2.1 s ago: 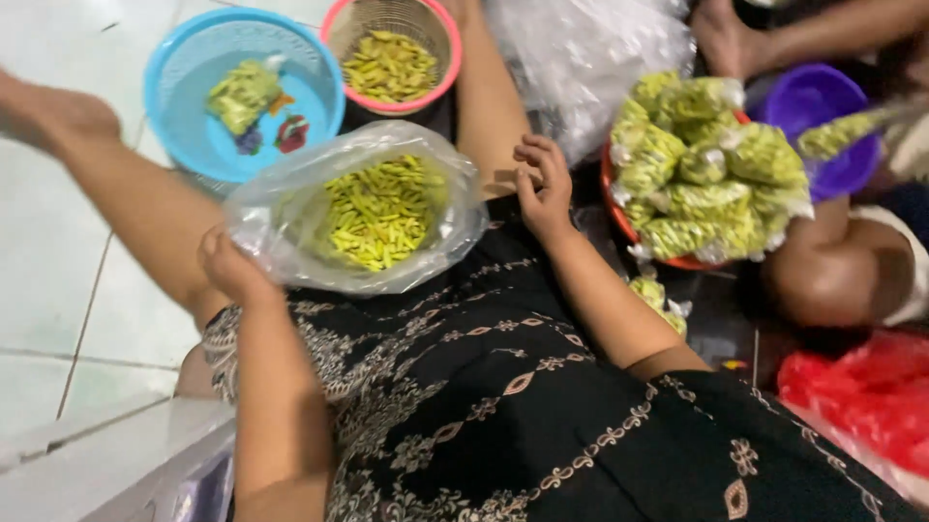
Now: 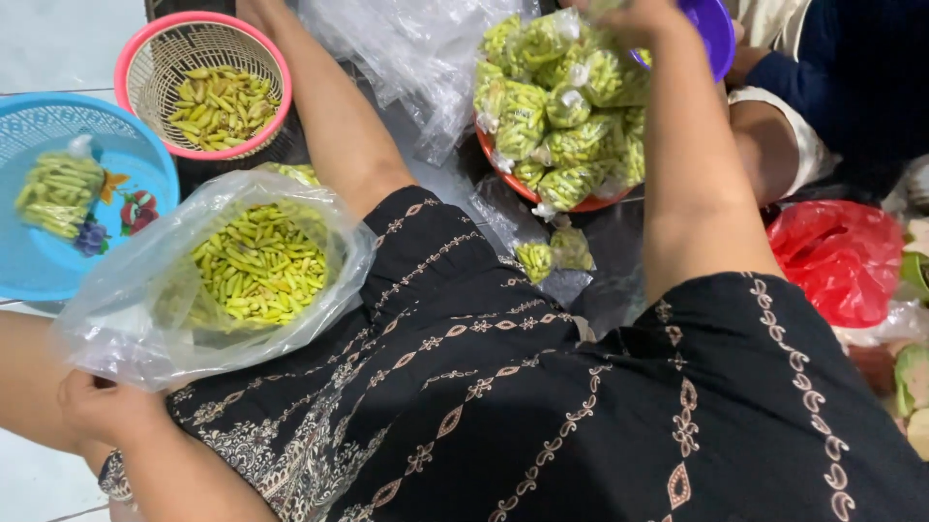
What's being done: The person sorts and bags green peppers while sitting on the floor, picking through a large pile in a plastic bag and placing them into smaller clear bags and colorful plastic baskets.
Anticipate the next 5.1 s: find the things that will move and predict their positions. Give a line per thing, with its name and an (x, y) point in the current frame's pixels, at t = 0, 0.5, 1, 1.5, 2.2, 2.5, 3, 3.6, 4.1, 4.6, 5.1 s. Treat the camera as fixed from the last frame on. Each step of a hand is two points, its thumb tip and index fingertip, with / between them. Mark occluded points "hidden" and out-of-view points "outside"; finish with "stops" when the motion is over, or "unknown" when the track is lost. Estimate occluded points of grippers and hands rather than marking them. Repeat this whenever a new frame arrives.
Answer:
large clear plastic bag of green peppers: (225, 278) (231, 281) (228, 277) (231, 270) (228, 269) (234, 267) (238, 264) (227, 265) (235, 268) (239, 275) (239, 275)
pair of small packets of green peppers: (553, 255) (553, 255) (538, 253) (574, 241) (643, 57) (632, 59) (631, 76) stops
small clear plastic bag: (511, 232) (511, 232) (511, 232) (511, 232) (511, 232) (511, 232) (511, 232) (495, 214) (419, 159) (220, 254) (197, 301)
left hand: (122, 349)/(109, 366) (133, 345)/(117, 354) (136, 343)/(117, 356) (139, 340)/(121, 352) (137, 340)/(118, 353) (135, 342)/(124, 355) (144, 330)/(126, 342) (129, 340)/(112, 357) (127, 350)/(115, 357) (177, 391)/(137, 357) (224, 322)/(212, 327)

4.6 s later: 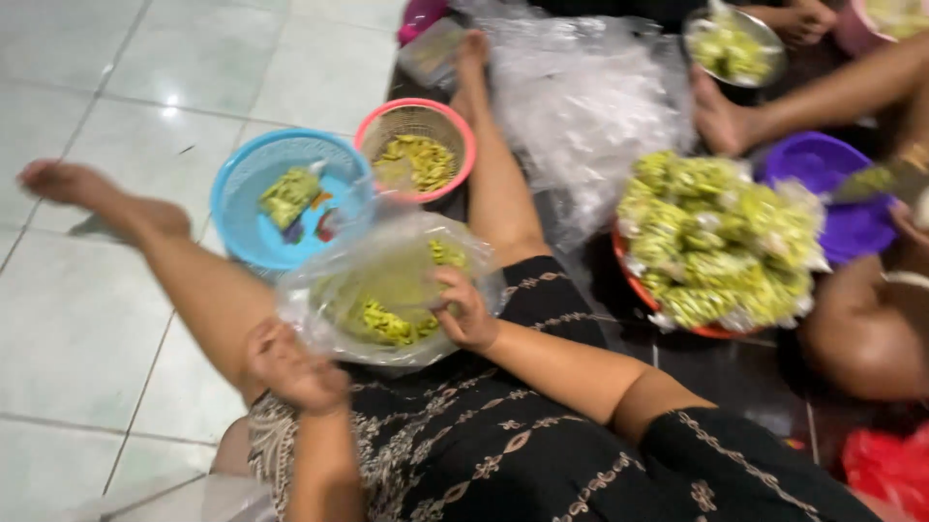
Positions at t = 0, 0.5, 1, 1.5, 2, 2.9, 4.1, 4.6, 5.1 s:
small clear plastic bag: (395, 268) (370, 297) (391, 309) (374, 308) (382, 302) (380, 299) (355, 320) (340, 312) (321, 331)
left hand: (326, 360)/(308, 326) (371, 321)/(364, 321) (397, 321)/(405, 313) (443, 374)/(402, 332) (419, 341)/(410, 338) (401, 325)/(396, 320) (386, 323)/(384, 321) (330, 324)/(338, 304) (330, 333)/(329, 313)
right hand: (429, 306)/(436, 303) (425, 336)/(424, 307) (457, 351)/(445, 303) (460, 366)/(431, 320) (444, 340)/(424, 314) (417, 309)/(418, 307) (417, 298)/(438, 296) (402, 291)/(393, 270) (401, 305)/(395, 267)

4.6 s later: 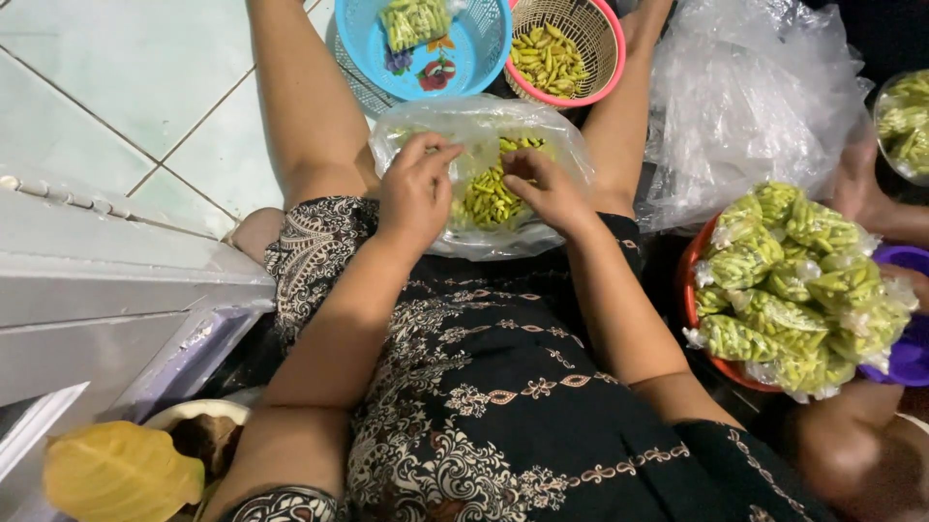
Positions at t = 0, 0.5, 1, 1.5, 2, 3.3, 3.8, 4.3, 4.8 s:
large clear plastic bag of green peppers: (482, 174) (482, 174) (500, 179) (497, 178) (494, 183) (494, 183) (494, 183) (515, 167) (523, 154)
small clear plastic bag: (476, 162) (466, 170) (473, 169) (468, 168) (448, 163) (462, 173) (467, 176) (479, 175) (485, 177)
handful of green peppers: hidden hidden hidden hidden hidden hidden (499, 186) (527, 145) (526, 164)
left hand: (443, 170)/(463, 154) (441, 178)/(454, 158) (448, 178)/(463, 158) (445, 178)/(460, 154) (423, 163)/(437, 140) (438, 175)/(453, 151) (443, 177)/(459, 154) (449, 190)/(465, 160) (459, 188)/(474, 167)
right hand: (503, 183)/(504, 158) (466, 197)/(479, 160) (528, 154)/(535, 146) (548, 155)/(573, 132) (502, 202)/(503, 187) (496, 219)/(502, 179) (489, 202)/(501, 183) (541, 107)/(525, 107) (559, 136)/(531, 136)

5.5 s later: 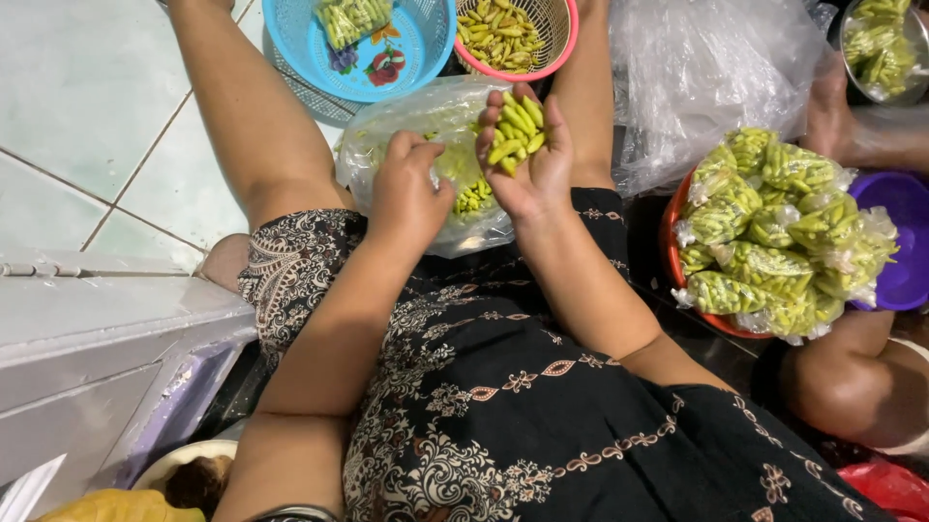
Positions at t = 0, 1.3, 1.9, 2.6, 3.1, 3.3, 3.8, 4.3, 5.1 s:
large clear plastic bag of green peppers: (436, 167) (436, 167) (436, 167) (436, 167) (436, 167) (449, 156) (455, 159) (463, 161) (455, 175)
small clear plastic bag: (453, 168) (465, 165) (460, 154) (431, 146) (433, 149) (423, 151) (406, 145) (413, 136) (397, 148)
handful of green peppers: (515, 132) (481, 155) (466, 149) hidden hidden hidden hidden hidden hidden
left hand: (440, 184)/(439, 150) (468, 183)/(463, 148) (453, 170)/(453, 134) (418, 164)/(417, 119) (421, 168)/(421, 127) (413, 169)/(412, 129) (396, 166)/(391, 122) (404, 159)/(399, 111) (378, 169)/(383, 118)
right hand: (549, 100)/(524, 88) (538, 149)/(498, 116) (589, 148)/(528, 101) (468, 251)/(464, 258) (451, 240)/(461, 245) (448, 240)/(454, 244) (456, 241)/(458, 242) (425, 243)/(433, 199) (465, 183)/(452, 173)

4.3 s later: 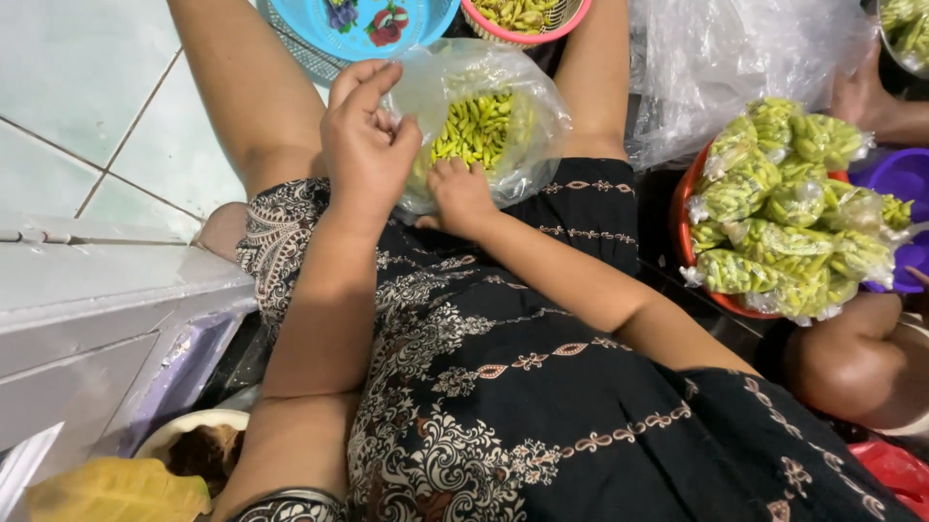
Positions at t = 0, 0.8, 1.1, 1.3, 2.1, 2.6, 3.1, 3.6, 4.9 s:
large clear plastic bag of green peppers: (467, 128) (459, 144) (459, 144) (459, 144) (459, 144) (459, 144) (463, 144) (463, 133) (455, 140)
small clear plastic bag: (415, 99) (398, 112) (373, 108) (390, 120) (431, 129) (431, 131) (474, 134) (454, 130) (460, 134)
handful of green peppers: hidden hidden hidden hidden hidden hidden hidden (482, 105) (516, 98)
left hand: (406, 124)/(400, 70) (378, 135)/(383, 78) (355, 139)/(351, 78) (374, 146)/(370, 91) (411, 151)/(416, 99) (411, 151)/(417, 100) (450, 154)/(462, 105) (437, 154)/(442, 109) (451, 152)/(444, 114)
right hand: (428, 216)/(436, 170) (469, 152)/(456, 142) (425, 185)/(419, 108) (414, 179)/(423, 119) (418, 167)/(432, 139) (442, 140)/(454, 138) (503, 101)/(493, 89) (495, 70)/(475, 75) (566, 60)/(521, 54)

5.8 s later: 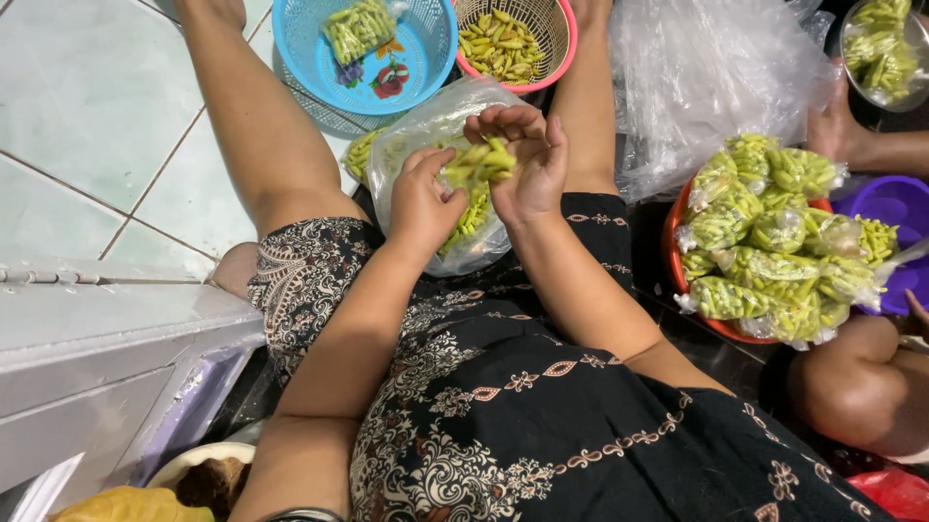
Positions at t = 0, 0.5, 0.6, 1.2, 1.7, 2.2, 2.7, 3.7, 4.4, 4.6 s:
small clear plastic bag: (463, 177) (450, 166) (418, 162) (394, 168) (385, 166) (382, 167) (415, 182) (454, 178) stops
handful of green peppers: (483, 161) (453, 162) hidden hidden hidden hidden hidden hidden hidden hidden
handful of green peppers: hidden hidden hidden hidden hidden hidden (454, 189) (510, 146) (491, 154) (492, 153)
left hand: (461, 195)/(454, 154) (441, 188)/(437, 147) (411, 177)/(408, 132) (375, 182)/(375, 136) (365, 182)/(365, 136) (363, 187)/(365, 140) (396, 198)/(401, 155) (440, 195)/(443, 158) (452, 198)/(451, 161) (451, 198)/(450, 161)
right hand: (563, 118)/(510, 115) (551, 122)/(484, 115) (517, 123)/(481, 124) (448, 235)/(447, 179) (454, 230)/(448, 192) (453, 231)/(449, 196) (447, 208)/(450, 184) (557, 109)/(518, 109) (531, 125)/(503, 122) (529, 130)/(499, 124)

